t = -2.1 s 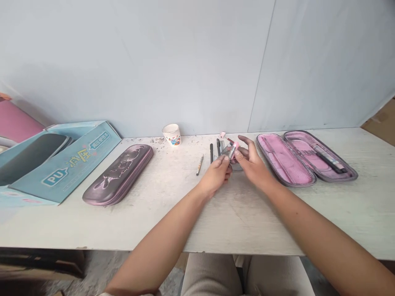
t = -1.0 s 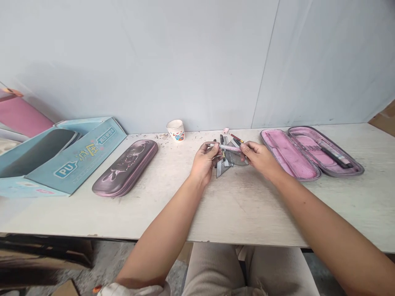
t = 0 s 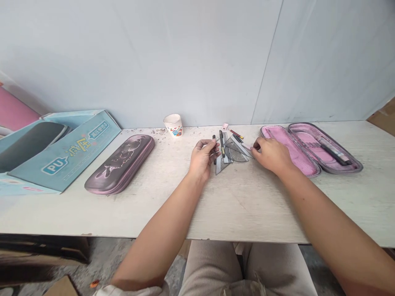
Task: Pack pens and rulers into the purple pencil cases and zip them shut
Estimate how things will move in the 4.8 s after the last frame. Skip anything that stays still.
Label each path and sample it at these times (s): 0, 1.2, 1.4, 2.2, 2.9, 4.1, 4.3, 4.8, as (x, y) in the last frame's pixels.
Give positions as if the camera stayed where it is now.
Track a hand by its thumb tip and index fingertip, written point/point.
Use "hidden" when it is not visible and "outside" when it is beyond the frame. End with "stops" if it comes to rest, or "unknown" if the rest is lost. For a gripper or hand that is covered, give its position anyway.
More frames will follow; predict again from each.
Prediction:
white pen with pink cap: (246, 149) (235, 143) (234, 146) (234, 145) (226, 141) (239, 151) (238, 146) (235, 148)
left hand: (217, 141)/(212, 145) (229, 149)/(229, 147) (229, 152)/(231, 148) (232, 155)/(235, 150) (225, 151)/(226, 148) (230, 156)/(232, 150) (227, 154)/(229, 148) (224, 155)/(228, 149)
right hand: (253, 148)/(255, 148) (246, 145)/(240, 144) (247, 146)/(241, 146) (237, 152)/(240, 137) (266, 132)/(263, 133) (253, 139)/(254, 152) (249, 144)/(248, 144) (247, 144)/(245, 147)

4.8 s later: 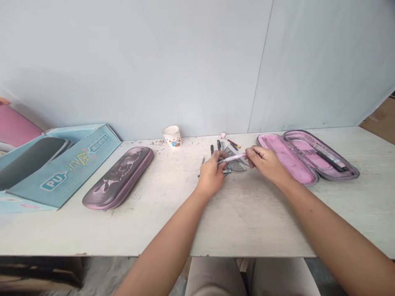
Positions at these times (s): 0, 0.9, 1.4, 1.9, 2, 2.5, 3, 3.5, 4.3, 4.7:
white pen with pink cap: (233, 158) (236, 159) (236, 156) (238, 159) (237, 157) (223, 152) (237, 159) (248, 157) (274, 132) (320, 138)
left hand: (223, 165)/(227, 159) (225, 164)/(228, 157) (225, 163)/(228, 157) (226, 162)/(229, 155) (225, 161)/(228, 154) (233, 156)/(235, 155) (239, 167)/(234, 174) (249, 173)/(243, 183) (282, 150)/(281, 153) (318, 148)/(318, 138)
right hand: (245, 153)/(244, 157) (245, 153)/(245, 158) (245, 154)/(244, 154) (246, 153)/(246, 155) (245, 151)/(248, 158) (239, 156)/(238, 164) (267, 137)/(274, 134) (252, 150)/(246, 149) (280, 137)/(270, 142) (321, 138)/(318, 142)

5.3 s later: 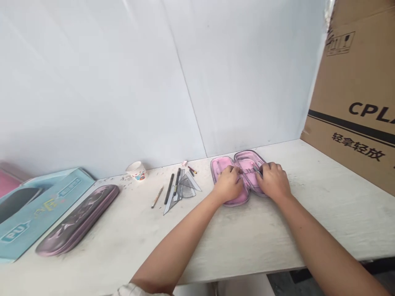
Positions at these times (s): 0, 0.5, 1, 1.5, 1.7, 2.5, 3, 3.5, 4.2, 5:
white pen with pink cap: (256, 167) (258, 180) stops
black pencil: (191, 172) (191, 172) (189, 177) (191, 177) (219, 173) (261, 173) hidden hidden hidden hidden
cream patterned pencil: (157, 197) (157, 197) (157, 197) (157, 197) (157, 197) (157, 197) (157, 197) (157, 197) (160, 197) (198, 177)
left hand: (240, 180)/(243, 173) (187, 191)/(190, 184) (164, 193)/(170, 189) (195, 176)/(197, 175) (213, 167)/(218, 170) (243, 184)/(246, 178) (159, 191)/(163, 187) (146, 197)/(153, 193) (152, 199)/(154, 200) (185, 164)/(182, 166)
right hand: (258, 173)/(263, 170) (216, 179)/(220, 177) (190, 178)/(195, 176) (200, 183)/(202, 184) (226, 179)/(227, 179) (269, 178)/(272, 178) (238, 180)/(242, 177) (159, 199)/(170, 196) (164, 200)/(167, 199) (204, 181)/(205, 180)

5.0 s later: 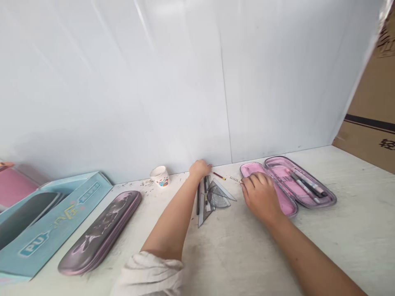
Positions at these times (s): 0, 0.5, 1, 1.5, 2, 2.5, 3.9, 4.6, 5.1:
cream patterned pencil: (236, 180) (235, 178) (224, 194) (225, 203) (230, 209) (222, 203) (212, 197) (218, 201) (222, 203)
small pink-white pencil sharpener: (211, 164) (212, 160) (210, 192) (213, 204) (218, 207) (212, 203) (204, 199) (208, 201) (212, 204)
left hand: (212, 166)/(207, 168) (212, 157)/(216, 159) (213, 191)/(212, 188) (219, 209)/(218, 204) (221, 211)/(223, 208) (215, 208)/(218, 205) (210, 201)/(211, 201) (212, 204)/(214, 202) (215, 207)/(217, 204)
right hand: (244, 185)/(244, 184) (244, 183)/(242, 182) (234, 198)/(231, 196) (234, 204)/(232, 206) (232, 207)/(235, 218) (231, 207)/(231, 210) (218, 202)/(218, 203) (218, 205)/(219, 205) (222, 207)/(223, 211)

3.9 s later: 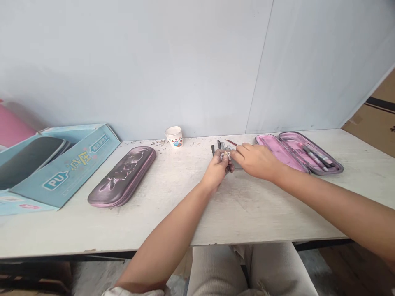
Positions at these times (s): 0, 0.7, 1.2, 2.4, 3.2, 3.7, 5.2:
cream patterned pencil: (232, 154) (237, 157) (240, 160) (247, 158) (247, 161) (247, 160) (313, 152)
small pink-white pencil sharpener: (225, 155) (228, 156) (231, 160) (235, 159) (235, 160) (236, 159) (273, 150)
left hand: (230, 156)/(230, 156) (232, 159)/(233, 158) (233, 163)/(235, 161) (240, 159)/(240, 158) (241, 160)/(241, 158) (241, 160)/(241, 157) (281, 150)/(272, 150)
right hand: (238, 158)/(236, 160) (238, 160)/(237, 161) (241, 162)/(240, 167) (247, 162)/(238, 149) (247, 159)/(238, 152) (247, 160)/(241, 150) (320, 147)/(317, 147)

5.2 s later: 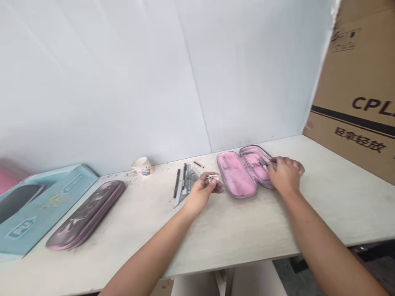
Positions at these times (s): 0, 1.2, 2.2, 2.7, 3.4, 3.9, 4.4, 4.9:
cream patterned pencil: (272, 167) hidden hidden hidden hidden (274, 175) stops
small pink-white pencil sharpener: (214, 178) (67, 191) (108, 194) (95, 200) (209, 156) (253, 145) (252, 149) (250, 154)
small printed paper cup: (143, 167) (134, 195) (129, 200) (146, 172) (145, 164) stops
left hand: (217, 178)/(217, 177) (76, 191)/(84, 189) (106, 198)/(114, 191) (97, 203)/(107, 195) (211, 160)/(214, 154) (250, 148)/(250, 144) (229, 149)/(231, 149) (182, 167)/(186, 167)
right hand: (271, 164)/(273, 163) (130, 194)/(136, 191) (127, 200)/(133, 197) (144, 175)/(146, 170) (211, 161)/(211, 157) (255, 147)/(253, 143) (241, 146)/(241, 147) (195, 167)/(199, 165)

